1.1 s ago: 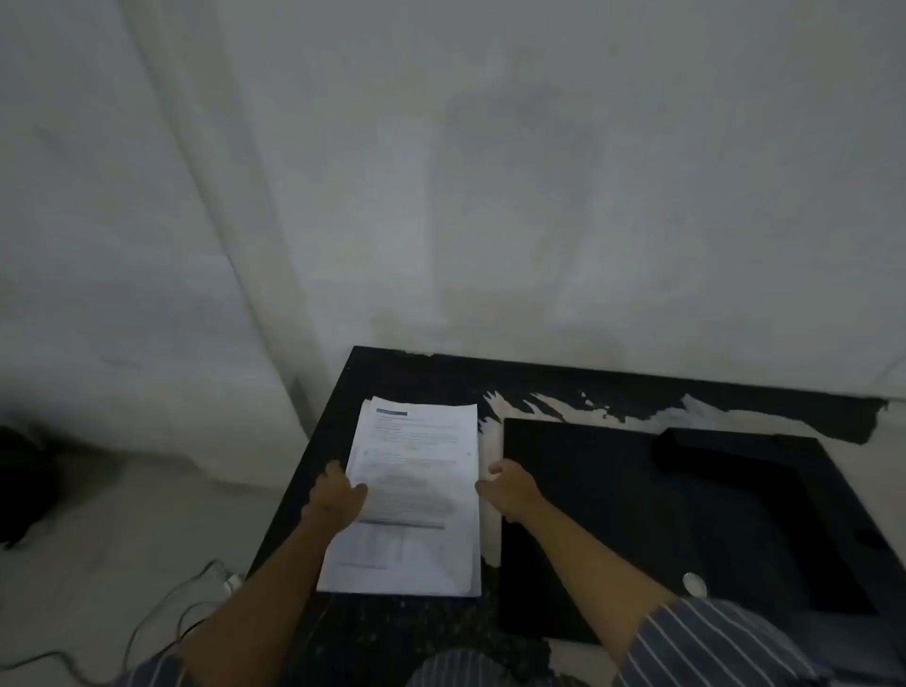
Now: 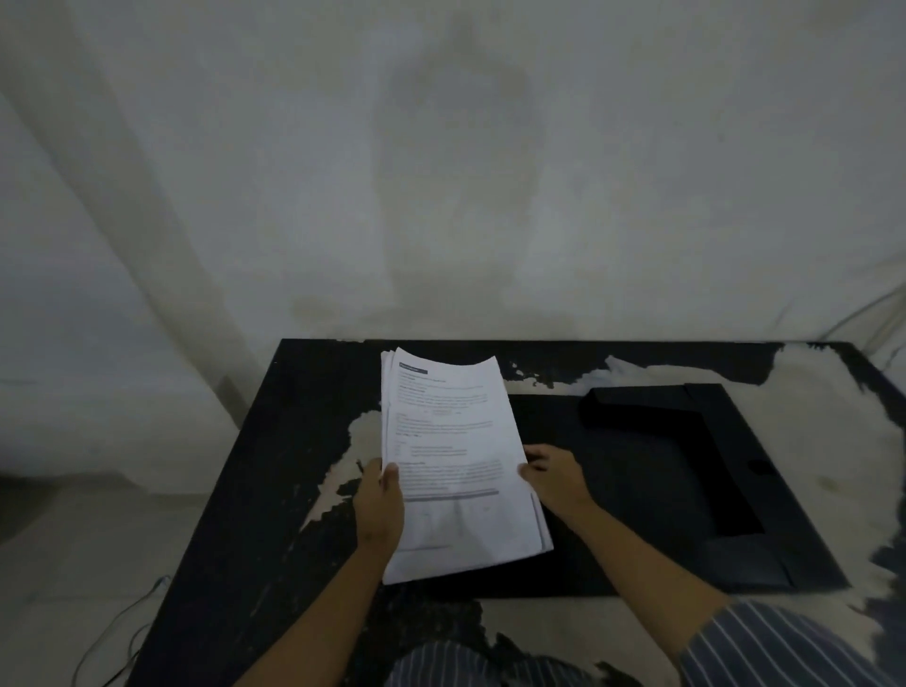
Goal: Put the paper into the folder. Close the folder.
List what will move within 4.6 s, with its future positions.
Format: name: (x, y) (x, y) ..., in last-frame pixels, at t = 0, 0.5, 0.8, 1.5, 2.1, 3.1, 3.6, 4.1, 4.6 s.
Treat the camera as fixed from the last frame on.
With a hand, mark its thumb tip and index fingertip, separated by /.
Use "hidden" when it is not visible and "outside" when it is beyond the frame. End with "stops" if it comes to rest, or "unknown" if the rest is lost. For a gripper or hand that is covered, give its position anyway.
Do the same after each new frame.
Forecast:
stack of printed white paper: (456, 467) (583, 500) (635, 498) (750, 474) (788, 461) (766, 480) (766, 480) (766, 480) hidden
black box folder: (623, 489) (623, 489) (623, 489) (665, 481) (586, 488) (605, 491) (606, 485) (708, 482) (707, 483)
left hand: (391, 464)/(401, 462) (458, 492)/(455, 494) (489, 490)/(472, 471) (574, 480)/(545, 455) (654, 509)/(630, 478) (466, 520)/(440, 503) (464, 465)/(455, 471) (642, 410)/(645, 393) (707, 519)/(684, 477)
right hand: (524, 471)/(519, 452) (644, 492)/(639, 476) (737, 494)/(766, 475) (744, 497)/(783, 475) (747, 498)/(785, 475) (580, 600)/(560, 518) (575, 568)/(565, 504) (642, 381)/(648, 329) (775, 446)/(770, 406)

